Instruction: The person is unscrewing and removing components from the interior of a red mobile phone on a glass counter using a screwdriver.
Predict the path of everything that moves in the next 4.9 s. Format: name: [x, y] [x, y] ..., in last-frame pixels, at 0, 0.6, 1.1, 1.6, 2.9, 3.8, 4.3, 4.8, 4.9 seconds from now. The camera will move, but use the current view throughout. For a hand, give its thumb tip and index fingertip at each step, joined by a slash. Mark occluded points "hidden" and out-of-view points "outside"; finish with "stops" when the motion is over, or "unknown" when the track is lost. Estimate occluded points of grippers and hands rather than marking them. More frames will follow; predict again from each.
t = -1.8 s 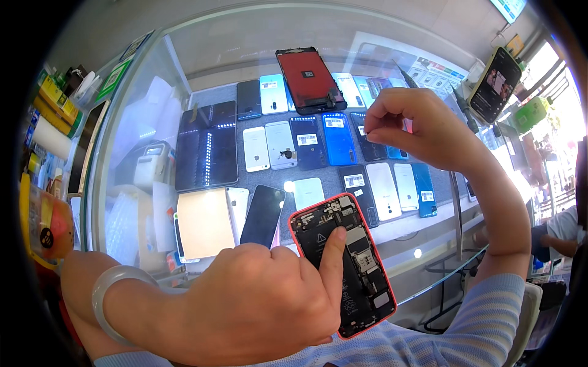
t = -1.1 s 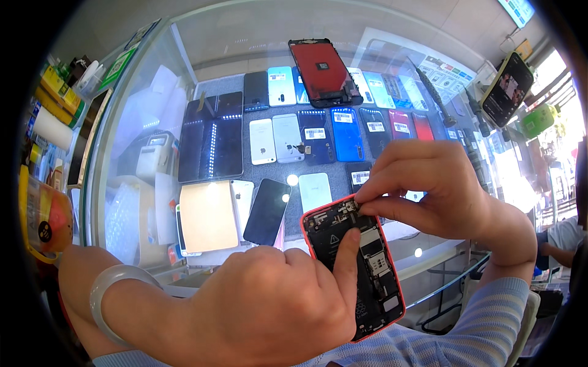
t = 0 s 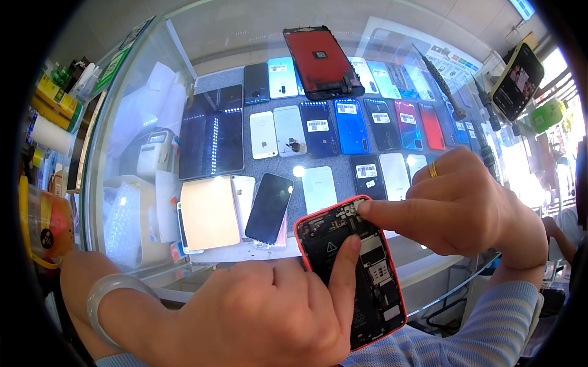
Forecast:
opened red phone: [352, 272] [352, 271] [355, 267] [362, 285] stops
small metal bracket: [361, 206] [358, 204] [355, 200] [368, 225] stops
left hand: [332, 299]/[331, 242] [319, 274]/[324, 249] [347, 326]/[339, 248] [317, 294]/[343, 263] [321, 287]/[331, 265] [351, 327]/[353, 241] [345, 325]/[342, 241] [339, 318]/[339, 237] [347, 321]/[346, 237]
right hand: [395, 221]/[372, 208] [398, 218]/[370, 199] [397, 214]/[367, 193] [389, 228]/[382, 218] [385, 235]/[380, 225] [395, 243]/[389, 231] [394, 236]/[384, 231] [396, 238]/[387, 227] [395, 242]/[388, 229]

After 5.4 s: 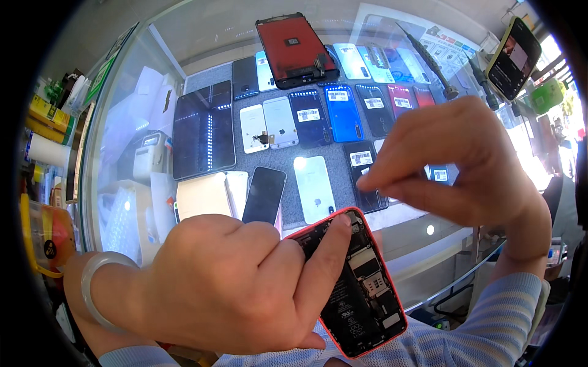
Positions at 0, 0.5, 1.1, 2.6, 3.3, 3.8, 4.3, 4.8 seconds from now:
dark dimpled screwdriver: [433, 64] [433, 64] [433, 64] [433, 64] [434, 62] [428, 57] [458, 58] [424, 66]
left hand: [324, 319]/[324, 223] [305, 313]/[324, 222] [303, 306]/[322, 222] [317, 321]/[330, 222] [339, 330]/[328, 230] [292, 339]/[328, 225] [312, 325]/[336, 234] [319, 326]/[343, 232]
right hand: [391, 194]/[375, 189] [379, 209]/[363, 202] [383, 214]/[363, 205] [461, 56]/[457, 44] [436, 76]/[431, 65] [435, 74]/[428, 64] [457, 33]/[439, 33] [481, 75]/[406, 39]

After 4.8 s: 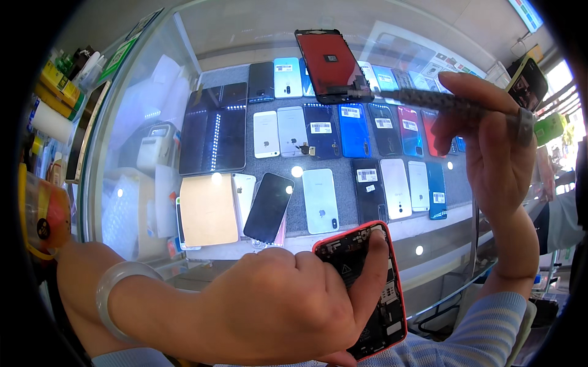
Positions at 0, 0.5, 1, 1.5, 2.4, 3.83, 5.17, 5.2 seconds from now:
dark dimpled screwdriver: [455, 106] [448, 113] [457, 118] [461, 217] [463, 220] [494, 193] [547, 226] [545, 223]
left hand: [328, 331]/[362, 243] [327, 321]/[363, 237] [337, 343]/[366, 242] [316, 325]/[365, 240] [333, 289]/[369, 240] [343, 339]/[356, 235] [349, 338]/[353, 244] [344, 340]/[350, 246]
right hand: [499, 121]/[441, 79] [501, 108]/[452, 95] [507, 108]/[460, 93] [500, 235]/[496, 200] [487, 259]/[490, 220] [395, 203]/[422, 187] [440, 233]/[453, 188] [429, 249]/[452, 194]

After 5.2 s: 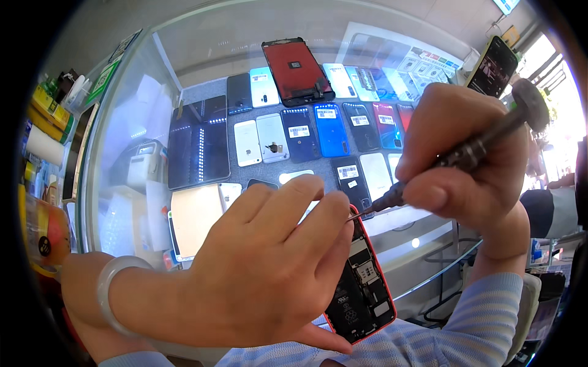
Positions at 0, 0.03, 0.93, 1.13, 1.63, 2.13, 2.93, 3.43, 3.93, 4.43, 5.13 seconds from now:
dark dimpled screwdriver: [464, 156] [471, 159] [476, 198] [476, 219] [486, 75] [433, 71] [414, 82] [418, 91] stops
gray ribbed screwdriver: hidden hidden hidden hidden [468, 152] [468, 152] [468, 152] [468, 152] [468, 152] [471, 157] [478, 187]
left hand: [340, 322]/[329, 228] [336, 324]/[327, 230] [331, 332]/[330, 227] [332, 331]/[333, 227] [334, 331]/[331, 228] [330, 328]/[328, 225] [335, 328]/[327, 224] [334, 325]/[325, 230] [333, 322]/[329, 226] [335, 326]/[332, 229] [334, 317]/[330, 237]
right hand: [393, 199]/[410, 163] [387, 216]/[409, 169] [388, 255]/[415, 189] [396, 267]/[419, 202] [465, 46]/[467, 65] [415, 60]/[421, 49] [422, 94]/[412, 91] [486, 40]/[488, 14] [509, 56]/[509, 38] [465, 153]/[464, 134] [510, 232]/[447, 179]

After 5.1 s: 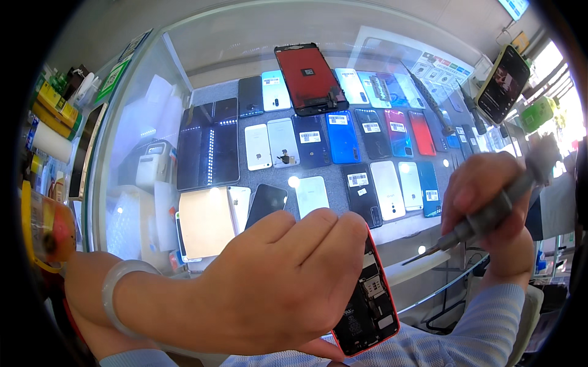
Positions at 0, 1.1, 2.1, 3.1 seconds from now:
gray ribbed screwdriver: [487, 217] [448, 239] [450, 238] [407, 222]
left hand: [336, 328]/[336, 249] [374, 321]/[349, 236] [331, 281]/[348, 225] [332, 291]/[343, 243]
right hand: [515, 253]/[456, 197] [433, 307]/[419, 233] [436, 312]/[417, 230] [404, 291]/[399, 215]

